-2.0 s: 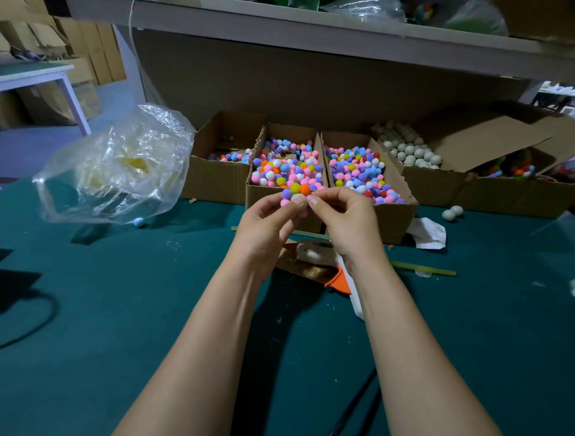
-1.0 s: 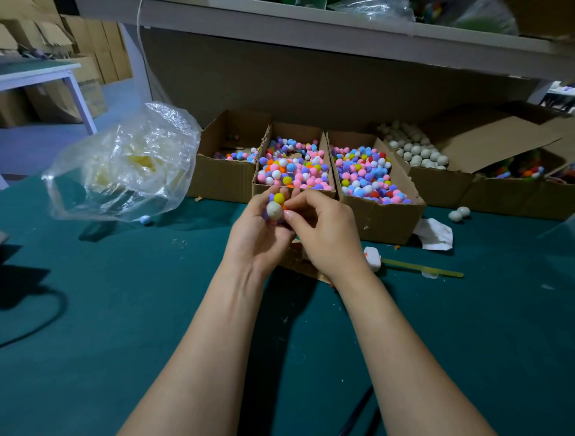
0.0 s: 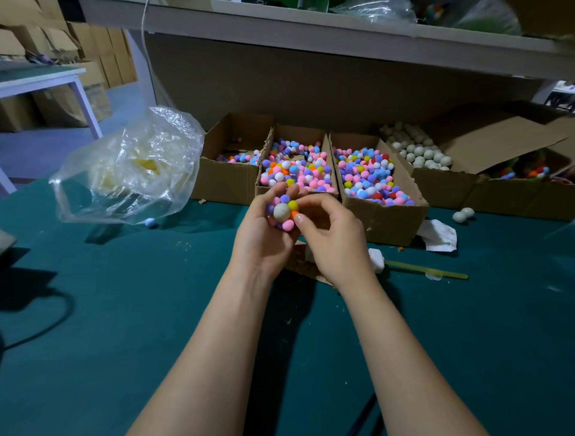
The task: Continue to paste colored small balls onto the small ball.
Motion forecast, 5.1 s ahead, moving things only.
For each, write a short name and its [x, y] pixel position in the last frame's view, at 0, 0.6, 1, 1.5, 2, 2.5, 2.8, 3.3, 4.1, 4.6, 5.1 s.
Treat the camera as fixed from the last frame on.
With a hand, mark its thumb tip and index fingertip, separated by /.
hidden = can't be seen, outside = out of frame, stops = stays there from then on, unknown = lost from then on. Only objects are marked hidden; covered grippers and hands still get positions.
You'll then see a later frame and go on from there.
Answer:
white ball with colored pom-poms glued on: [282, 212] [280, 217] [283, 209] [284, 212] [286, 210] [326, 203] [337, 198] [363, 195] [325, 200] [313, 202] [311, 198]
pink pom-pom: [288, 225] [284, 230] [276, 221] [276, 223] [276, 221] [321, 209] [333, 204] [356, 196] [315, 196] [301, 199] [322, 191]
left hand: [283, 190]/[293, 182] [281, 191]/[289, 181] [281, 189]/[288, 179] [290, 199]/[303, 195] [262, 186]/[305, 191] [245, 183]/[263, 184] [217, 186]/[239, 200] [234, 191]/[230, 189] [317, 201]/[320, 197] [319, 202]/[313, 198] [321, 196]/[313, 193]
right hand: [294, 211]/[294, 198] [288, 217]/[289, 214] [296, 210]/[296, 207] [292, 214]/[289, 200] [294, 212]/[298, 194] [326, 195]/[334, 196] [338, 191]/[344, 191] [364, 187]/[375, 185] [329, 195]/[323, 201] [325, 200]/[319, 204] [328, 201]/[326, 202]

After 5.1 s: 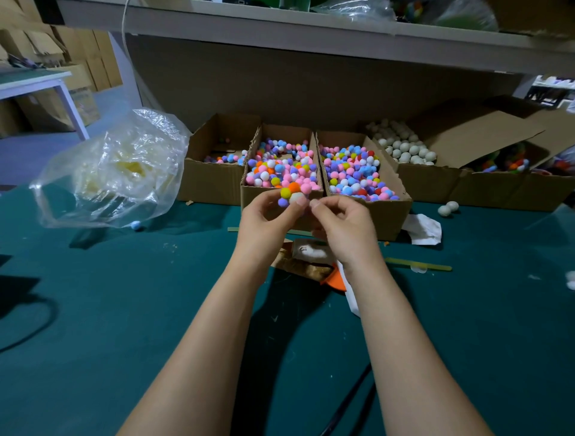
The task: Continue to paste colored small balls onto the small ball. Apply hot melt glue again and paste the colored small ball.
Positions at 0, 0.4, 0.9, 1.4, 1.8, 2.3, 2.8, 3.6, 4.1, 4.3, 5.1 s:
white ball with colored pom-poms glued on: [295, 196] [295, 197] [295, 205] [291, 202] [292, 203] [290, 205] [257, 184] [252, 212] [252, 213] stops
white hot glue gun with orange trigger: [338, 264] [338, 264] [338, 264] [338, 264] [338, 264] [338, 264] [338, 264] [338, 264] [338, 264] [338, 264] [358, 222]
pink pom-pom: [305, 189] [308, 197] [307, 206] [304, 207] [305, 210] [306, 205] [325, 200] [334, 276] [304, 251] stops
left hand: [304, 193]/[298, 191] [301, 195]/[304, 194] [304, 208]/[305, 202] [294, 198]/[287, 183] [294, 200]/[289, 180] [297, 207]/[299, 207] [262, 183]/[264, 183] [258, 214]/[257, 212] [258, 215]/[261, 213] [257, 215]/[261, 214] [249, 213]/[255, 214]
right hand: [312, 199]/[310, 199] [313, 194]/[311, 185] [309, 201]/[305, 200] [303, 204]/[307, 200] [304, 205]/[303, 189] [303, 204]/[307, 201] [323, 198]/[328, 196] [328, 275]/[352, 269] [343, 251]/[338, 250] [346, 254]/[355, 253] [352, 236]/[348, 246]

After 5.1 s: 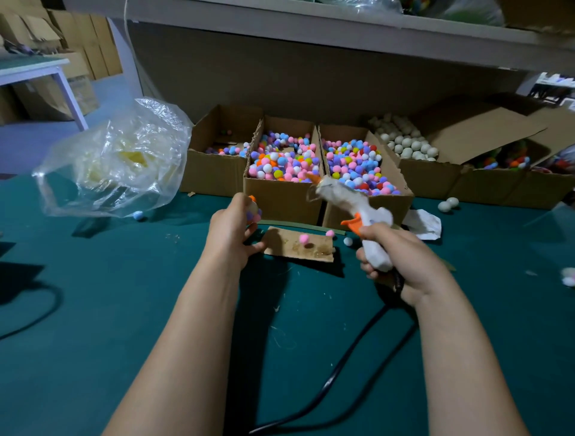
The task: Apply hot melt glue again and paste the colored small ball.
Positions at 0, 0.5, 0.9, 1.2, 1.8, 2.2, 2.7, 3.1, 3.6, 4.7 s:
white ball with colored pom-poms glued on: [252, 209] [274, 186] [269, 187] [270, 187] [271, 187] [271, 188] [269, 186] [267, 186] [266, 184] [234, 165]
white hot glue gun with orange trigger: [364, 213] [375, 192] [355, 197] [356, 198] [356, 199] [356, 199] [355, 199] [353, 200] [351, 202] [350, 276]
left hand: [251, 205]/[257, 207] [276, 186]/[281, 183] [269, 183]/[277, 183] [271, 184]/[278, 184] [272, 185]/[276, 183] [270, 184]/[277, 184] [270, 182]/[276, 185] [268, 182]/[277, 184] [267, 181]/[275, 185] [233, 162]/[248, 163]
right hand: [354, 229]/[349, 239] [359, 214]/[346, 206] [345, 209]/[326, 224] [347, 207]/[328, 227] [344, 208]/[326, 228] [344, 208]/[328, 229] [344, 209]/[328, 230] [343, 209]/[327, 232] [340, 211]/[323, 235] [339, 272]/[375, 310]

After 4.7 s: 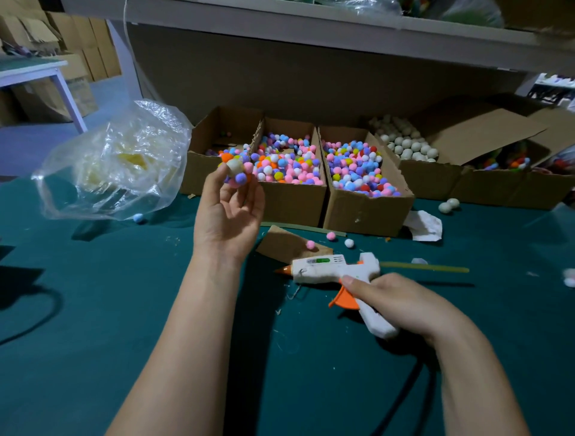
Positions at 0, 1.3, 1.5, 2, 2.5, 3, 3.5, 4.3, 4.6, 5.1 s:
white ball with colored pom-poms glued on: [234, 167] [293, 198] [296, 198] [298, 198] [296, 197] [293, 199] [273, 185] [288, 190] [299, 195] [298, 197]
pink pom-pom: [310, 245] [316, 192] [313, 194] [311, 195] [307, 194] [305, 193] [276, 174] [291, 179] [302, 183] [305, 187]
yellow-green pom-pom: hidden hidden hidden hidden hidden hidden hidden [314, 172] [312, 188] [309, 195]
light blue pom-pom: hidden hidden hidden hidden hidden hidden hidden [313, 189] [340, 214] [387, 257]
left hand: [234, 164]/[248, 165] [295, 199]/[299, 193] [299, 197]/[299, 191] [302, 199]/[303, 192] [297, 197]/[301, 193] [296, 199]/[301, 195] [273, 184]/[284, 185] [290, 190]/[297, 186] [303, 193]/[307, 188] [301, 196]/[301, 190]
right hand: [340, 275]/[377, 313] [316, 189]/[313, 181] [311, 189]/[312, 185] [311, 190]/[311, 189] [319, 187]/[315, 185] [314, 189]/[307, 187] [353, 167]/[345, 158] [314, 168]/[316, 163] [316, 182]/[320, 179] [313, 191]/[310, 187]

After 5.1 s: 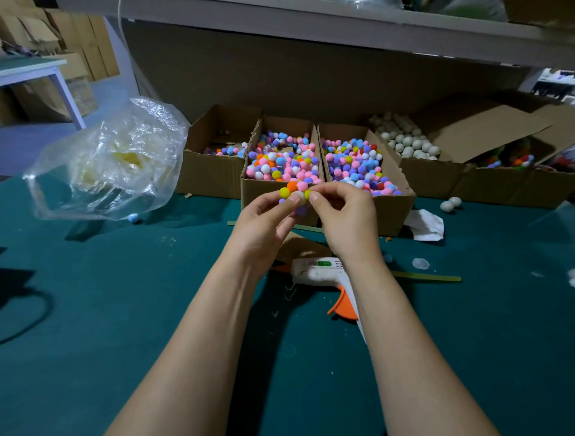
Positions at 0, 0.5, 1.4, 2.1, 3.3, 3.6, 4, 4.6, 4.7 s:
white ball with colored pom-poms glued on: [296, 196] [295, 196] [295, 194] [300, 194] [272, 202] [270, 206] [266, 199] stops
pink pom-pom: [302, 186] [303, 186] [295, 182] [298, 183] [278, 191] [278, 197] [273, 191] [280, 191] [279, 195]
yellow-green pom-pom: [307, 194] [307, 195] [304, 186] [307, 186] [284, 200] [282, 206] [279, 199] [281, 198] [276, 204]
light blue pom-pom: [388, 258] [388, 258] hidden [314, 195] hidden hidden [277, 207] [276, 204] [269, 209]
left hand: [298, 195]/[298, 189] [298, 194]/[296, 190] [297, 192]/[302, 190] [303, 193]/[306, 193] [259, 179]/[292, 176] [257, 180]/[286, 179] [265, 180]/[278, 172] [250, 179]/[279, 170] [252, 177]/[274, 170]
right hand: [311, 190]/[308, 185] [311, 192]/[307, 191] [352, 220]/[357, 216] [315, 190]/[316, 185] [281, 210]/[282, 198] [277, 211]/[278, 204] [276, 210]/[275, 195] [274, 203]/[279, 196] [273, 202]/[275, 198]

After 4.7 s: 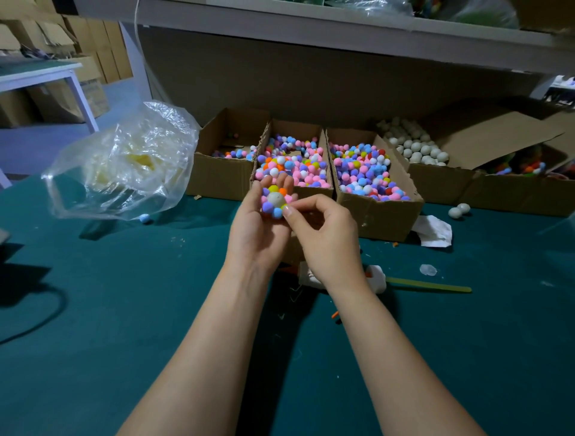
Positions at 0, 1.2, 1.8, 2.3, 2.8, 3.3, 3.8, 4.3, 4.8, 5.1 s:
white ball with colored pom-poms glued on: [275, 200] [274, 198] [277, 200] [274, 201] [275, 206] [274, 199] [276, 202] [270, 204] [257, 220] [270, 239]
white hot glue gun with orange trigger: [346, 281] [346, 281] [346, 281] [346, 281] [346, 281] [346, 281] [346, 281] [346, 281] [346, 281] [359, 292]
pink pom-pom: [287, 199] hidden hidden [276, 215] [276, 219] [265, 208] [267, 209] hidden hidden hidden
light blue pom-pom: [278, 212] [264, 207] [267, 208] [263, 194] [269, 191] [274, 189] [278, 192] hidden hidden hidden
left hand: [262, 180]/[283, 173] [251, 177]/[292, 174] [265, 180]/[295, 180] [257, 175]/[299, 173] [275, 186]/[294, 183] [258, 177]/[297, 178] [259, 183]/[293, 181] [254, 177]/[283, 178] [236, 189]/[259, 201] [259, 216]/[275, 225]
right hand: [282, 206]/[284, 201] [277, 208]/[290, 197] [284, 209]/[286, 205] [282, 209]/[284, 192] [284, 211]/[283, 204] [283, 208]/[291, 191] [284, 212]/[286, 205] [279, 212]/[281, 200] [347, 220]/[363, 236] [339, 318]/[374, 298]

